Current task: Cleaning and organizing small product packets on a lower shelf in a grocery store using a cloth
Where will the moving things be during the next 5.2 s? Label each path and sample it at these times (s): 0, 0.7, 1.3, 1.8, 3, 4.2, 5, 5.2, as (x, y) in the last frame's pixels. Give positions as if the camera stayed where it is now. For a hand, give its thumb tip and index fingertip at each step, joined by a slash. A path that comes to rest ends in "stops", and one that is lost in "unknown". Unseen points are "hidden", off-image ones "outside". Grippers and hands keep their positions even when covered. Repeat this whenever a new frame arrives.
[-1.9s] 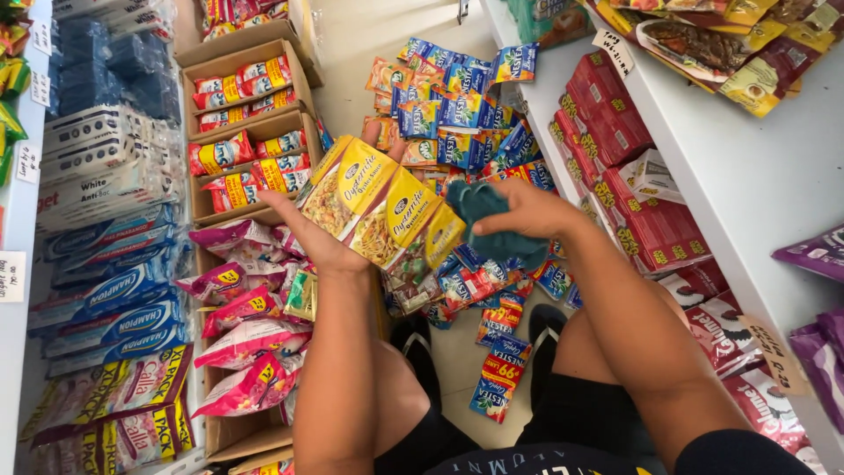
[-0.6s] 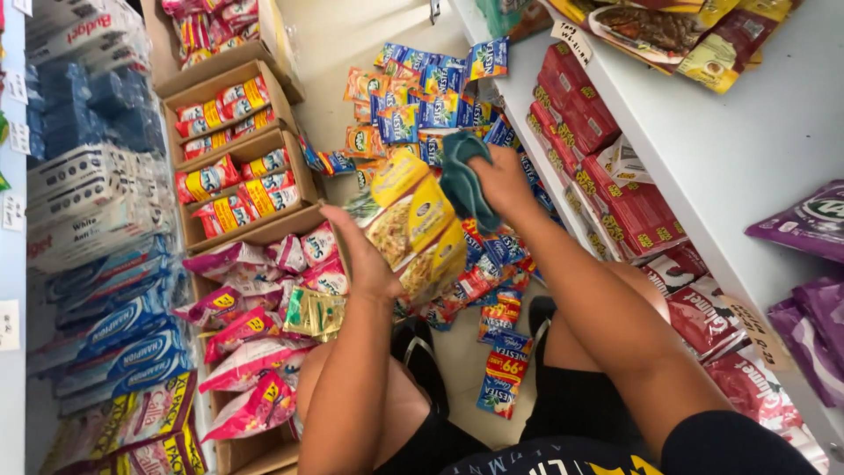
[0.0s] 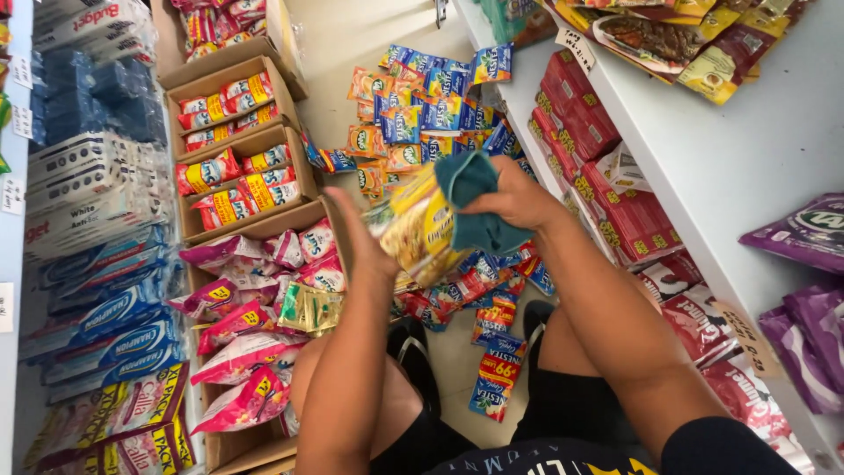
teal cleaning cloth: (475, 205) (386, 196) (411, 151) (470, 208) (379, 231) (479, 196) (380, 196) (378, 234)
strip of yellow and maroon sauce packets: (419, 227) (377, 183) (405, 207) (420, 220) (376, 172) (423, 218) (363, 162) (391, 159)
left hand: (323, 193)/(387, 191) (308, 201)/(372, 176) (319, 197)/(399, 173) (356, 166)/(401, 177) (294, 202)/(361, 159) (387, 211)/(414, 213) (290, 202)/(359, 153) (314, 210)/(381, 165)
right hand: (460, 213)/(455, 195) (381, 213)/(357, 178) (428, 156)/(417, 131) (432, 191)/(435, 187) (380, 251)/(353, 210) (459, 168)/(467, 172) (377, 245)/(382, 184) (387, 221)/(370, 188)

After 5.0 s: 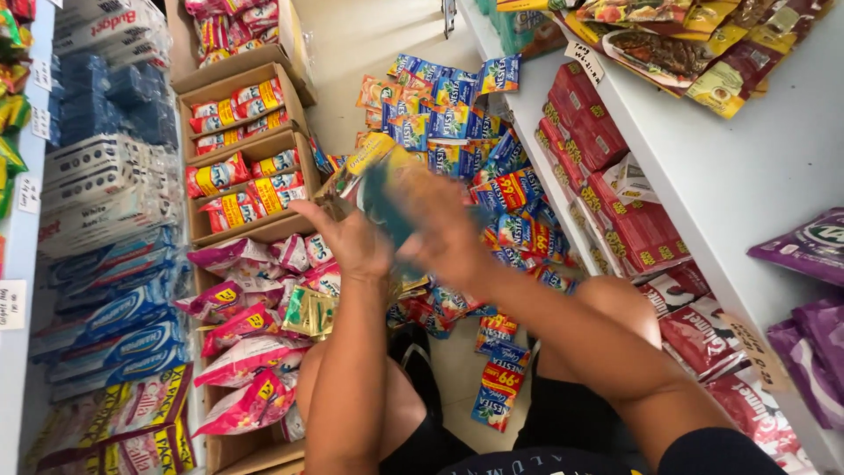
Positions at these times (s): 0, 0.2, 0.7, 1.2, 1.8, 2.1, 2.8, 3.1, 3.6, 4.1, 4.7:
teal cleaning cloth: (386, 205) (382, 242) (431, 219) (479, 225) (476, 223) (472, 232) (421, 180) (405, 227) (492, 227) (482, 231) (475, 232)
strip of yellow and maroon sauce packets: (369, 172) (397, 169) (433, 298) (404, 209) (418, 230) (401, 220) (400, 215) (413, 179) (427, 218) (426, 212) (410, 217)
left hand: (296, 209)/(365, 162) (320, 217)/(387, 175) (348, 192)/(422, 184) (333, 209)/(418, 182) (361, 184)/(424, 203) (280, 200)/(359, 159) (310, 206)/(399, 172) (335, 198)/(396, 203) (349, 213)/(437, 194) (398, 195)/(414, 229) (349, 175)/(404, 166)
right hand: (382, 253)/(388, 193) (391, 230)/(376, 197) (403, 217)/(387, 188) (454, 184)/(448, 171) (448, 220)/(442, 198) (447, 229)/(433, 194) (429, 170)/(424, 157) (388, 240)/(383, 218) (477, 176)/(465, 163) (455, 201)/(453, 199) (452, 206)/(442, 189)

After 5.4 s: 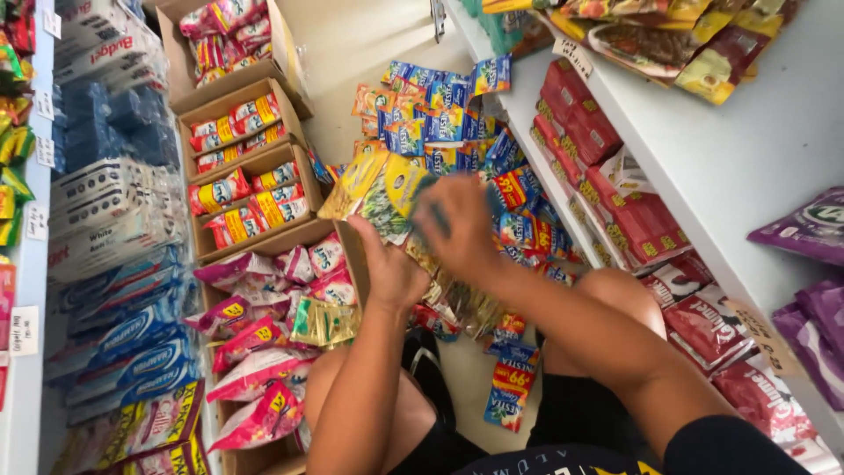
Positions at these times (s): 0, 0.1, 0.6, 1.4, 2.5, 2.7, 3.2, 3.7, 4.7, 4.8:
teal cleaning cloth: (442, 205) (458, 228) (483, 198) (442, 170) (473, 168) (503, 205) (522, 199) (512, 186) (425, 221) (435, 201)
strip of yellow and maroon sauce packets: (389, 198) (408, 192) (419, 227) (416, 212) (444, 219) (467, 175) (441, 219) (457, 202) (453, 274) (444, 249)
left hand: (330, 217)/(412, 202) (336, 191)/(395, 214) (370, 201)/(382, 191) (337, 200)/(429, 179) (403, 208)/(448, 197) (392, 193)/(468, 183) (437, 224)/(424, 161) (379, 190)/(418, 231) (454, 253)/(452, 231) (459, 254)/(450, 259)
right hand: (412, 210)/(420, 200) (391, 256)/(390, 238) (473, 147)/(472, 145) (436, 167)/(436, 154) (464, 151)/(463, 151) (413, 210)/(417, 203) (491, 170)/(479, 149) (495, 140)/(497, 133) (418, 215)/(403, 184) (433, 181)/(418, 149)

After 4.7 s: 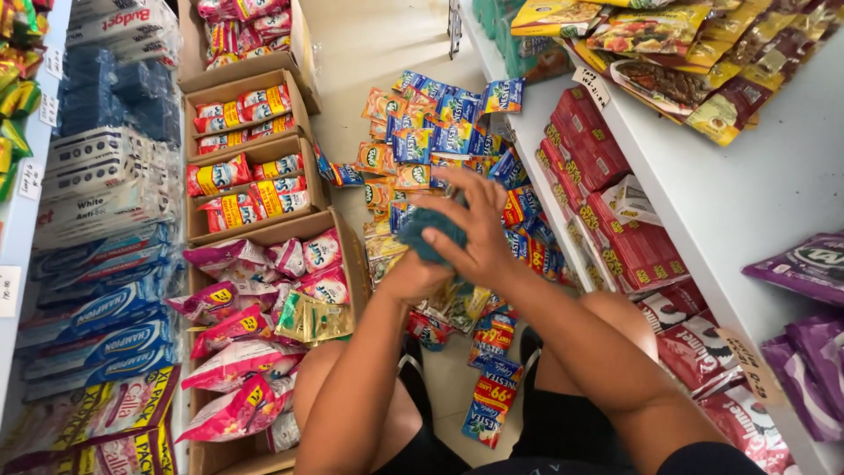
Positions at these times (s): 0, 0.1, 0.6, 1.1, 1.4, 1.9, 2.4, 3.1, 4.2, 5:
teal cleaning cloth: (430, 235) (441, 216) (462, 204) (526, 248) (505, 230) (494, 253) (487, 245) (437, 221) (487, 241) (491, 240)
strip of yellow and maroon sauce packets: (451, 290) (445, 265) (446, 248) (438, 232) (451, 236) (408, 233) (376, 213) (391, 226) (432, 235) (413, 234)
left hand: (453, 270)/(452, 248) (459, 271)/(450, 275) (462, 273)/(465, 241) (451, 254)/(452, 237) (463, 232)/(463, 233) (294, 208)/(384, 169) (283, 212)/(368, 159) (325, 214)/(411, 184) (353, 211)/(433, 201) (329, 198)/(416, 175)
right hand: (424, 229)/(411, 198) (441, 197)/(429, 166) (461, 177)/(453, 169) (485, 194)/(467, 180) (476, 192)/(482, 192) (464, 225)/(459, 213) (452, 212)/(444, 193) (407, 230)/(394, 197) (455, 196)/(458, 189) (455, 229)/(455, 217)

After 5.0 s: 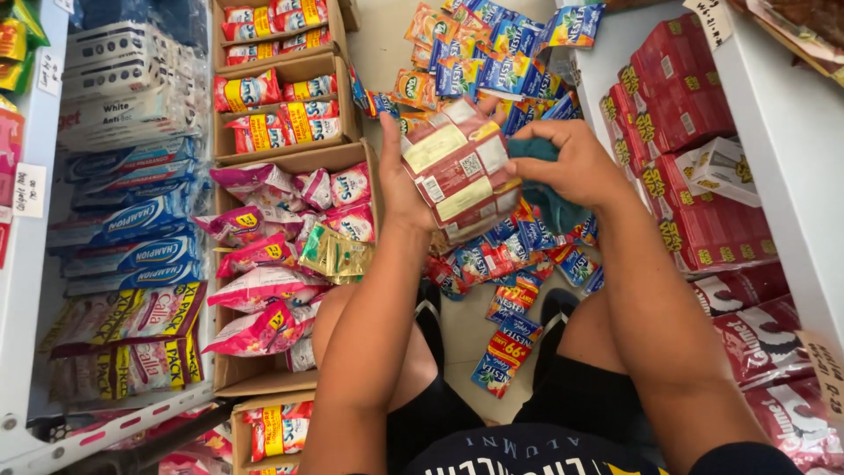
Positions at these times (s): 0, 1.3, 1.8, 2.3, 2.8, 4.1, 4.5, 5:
teal cleaning cloth: (547, 187) (540, 161) (527, 202) (544, 183) (487, 167) (556, 179) (545, 194) (583, 147)
strip of yellow and maroon sauce packets: (459, 169) (481, 193) (469, 181) (440, 144) (463, 174) (492, 173) (438, 153) (458, 172)
left hand: (371, 113)/(474, 98) (403, 140)/(494, 140) (395, 128)/(486, 135) (325, 128)/(434, 76) (382, 128)/(484, 117) (401, 120)/(484, 145) (347, 114)/(443, 74) (415, 132)/(488, 146)
right hand: (508, 169)/(510, 155) (550, 102)/(544, 112) (520, 133)/(511, 123) (524, 139)/(513, 113) (483, 126)/(470, 89) (514, 155)/(522, 148) (515, 155)/(518, 148) (755, 58)/(691, 37)

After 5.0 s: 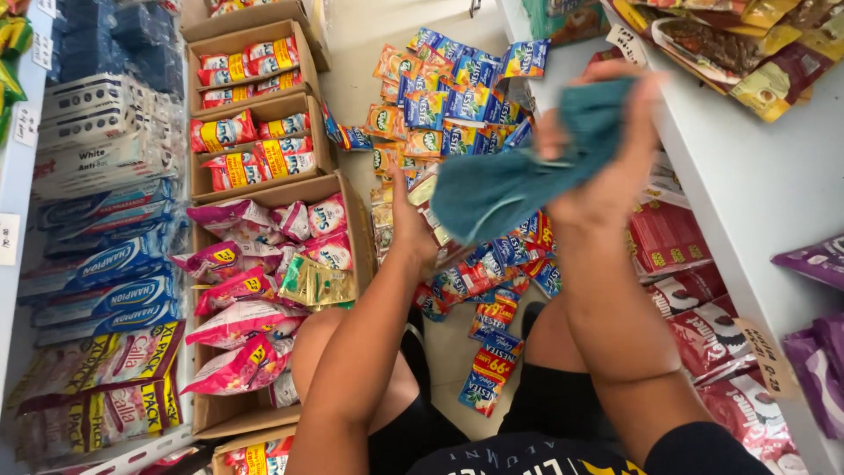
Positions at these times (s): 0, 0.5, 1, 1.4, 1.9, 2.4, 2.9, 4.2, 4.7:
teal cleaning cloth: (527, 172) (413, 190) (426, 187) (503, 177) (491, 204) (496, 218) (417, 195) (520, 204) (506, 222)
strip of yellow and maroon sauce packets: (429, 201) (447, 219) (434, 266) (437, 207) (429, 209) (404, 172) (407, 158) (440, 187) (415, 175)
left hand: (385, 166)/(455, 175) (356, 171)/(413, 169) (368, 171)/(431, 169) (349, 159)/(442, 148) (352, 163)/(428, 167) (305, 165)/(400, 119) (340, 162)/(412, 165) (356, 155)/(438, 152) (315, 157)/(405, 129)
right hand: (656, 91)/(603, 76) (404, 222)/(392, 192) (415, 220)/(404, 192) (500, 138)/(502, 129) (486, 174)/(478, 150) (483, 207)/(465, 167) (412, 213)/(412, 194) (507, 160)/(491, 133) (488, 204)/(474, 181)

